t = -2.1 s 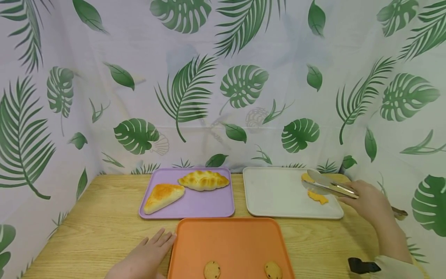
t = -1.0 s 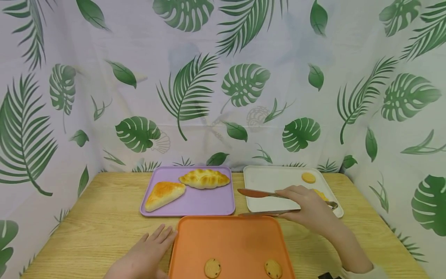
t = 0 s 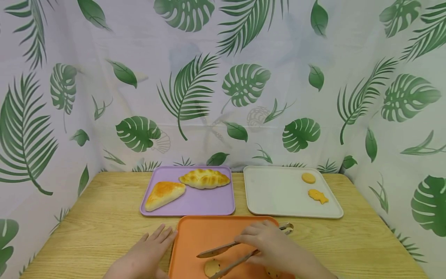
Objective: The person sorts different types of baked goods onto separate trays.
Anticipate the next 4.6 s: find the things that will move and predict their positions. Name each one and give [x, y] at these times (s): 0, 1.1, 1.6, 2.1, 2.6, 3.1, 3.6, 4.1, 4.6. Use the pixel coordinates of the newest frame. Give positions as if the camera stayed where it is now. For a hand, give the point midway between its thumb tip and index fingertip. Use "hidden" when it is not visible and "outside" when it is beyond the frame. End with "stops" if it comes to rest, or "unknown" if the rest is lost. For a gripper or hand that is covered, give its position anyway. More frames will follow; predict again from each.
metal tongs: [244, 248] [258, 232] [283, 209] [312, 194] [323, 190] [323, 183] [320, 181] [318, 181] [323, 184]
chocolate chip cookie: [213, 268] [224, 245] [244, 212] [270, 188] [286, 179] [291, 172] [291, 173] [290, 174] [288, 177]
right hand: [244, 242] [257, 228] [277, 206] [302, 190] [314, 184] [314, 178] stops

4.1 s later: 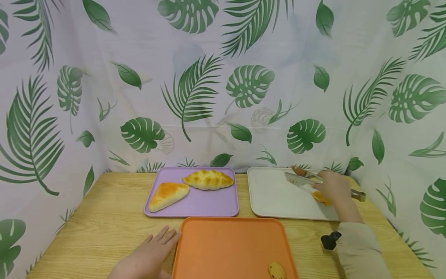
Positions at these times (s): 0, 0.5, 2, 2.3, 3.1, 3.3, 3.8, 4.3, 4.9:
metal tongs: [323, 183] [328, 187] [320, 253] [318, 250] [310, 249] [310, 247] [312, 237] [324, 217] [338, 202]
chocolate chip cookie: [277, 271] [277, 271] [277, 271] [272, 265] [269, 257] [268, 254] [270, 242] [282, 217] [298, 197]
right hand: [314, 178] [317, 180] [310, 246] [307, 244] [300, 243] [299, 240] [301, 230] [312, 212] [325, 196]

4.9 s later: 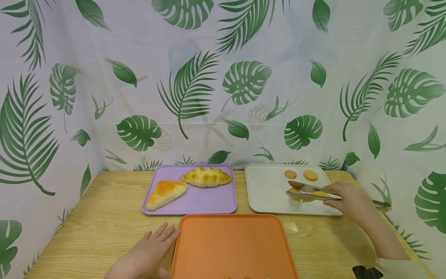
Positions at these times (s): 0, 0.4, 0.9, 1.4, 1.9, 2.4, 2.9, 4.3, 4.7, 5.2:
metal tongs: [334, 197] [335, 195] [334, 194] [335, 194] [332, 202] [320, 235] [310, 261] [307, 249] [303, 247] [306, 236]
small pale round cookie: hidden hidden hidden hidden hidden hidden outside [263, 257] [261, 253] [263, 243]
right hand: [321, 192] [322, 190] [322, 190] [322, 189] [319, 197] [308, 227] [299, 252] [296, 242] [293, 240] [294, 230]

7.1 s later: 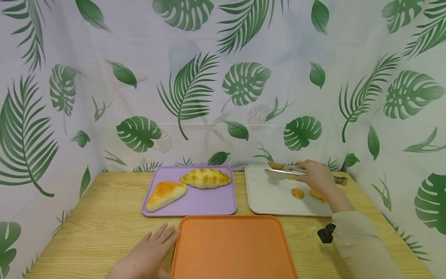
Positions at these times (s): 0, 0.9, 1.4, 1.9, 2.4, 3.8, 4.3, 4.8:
metal tongs: [302, 174] [299, 175] [304, 183] [313, 210] [308, 242] [293, 260] [293, 255] [296, 246]
brown pretzel-shaped cookie: outside outside outside outside outside [253, 273] [252, 267] [255, 256]
right hand: [297, 171] [295, 171] [298, 178] [302, 205] [296, 234] [284, 251] [285, 249] [287, 242]

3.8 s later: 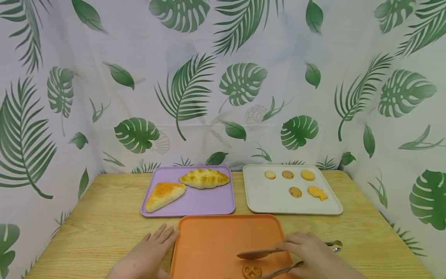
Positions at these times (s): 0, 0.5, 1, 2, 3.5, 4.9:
metal tongs: [291, 257] [291, 252] [294, 243] [311, 196] [311, 191] [265, 252]
brown pretzel-shaped cookie: [252, 271] [251, 265] [253, 254] [272, 196] [276, 193] [276, 193]
right hand: [282, 249] [283, 247] [285, 240] [300, 193] [302, 187] [259, 247]

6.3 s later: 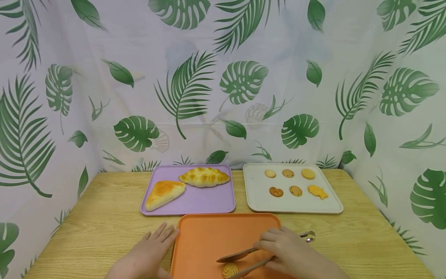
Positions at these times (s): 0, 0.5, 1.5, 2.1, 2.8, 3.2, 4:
metal tongs: [266, 253] [268, 248] [267, 246] [280, 228] [292, 192] [290, 181] [278, 172]
round swirl cookie: [230, 270] [232, 265] [231, 263] [241, 239] [256, 196] [257, 183] [254, 171]
right hand: [261, 248] [263, 245] [261, 243] [272, 226] [284, 191] [284, 179] [275, 169]

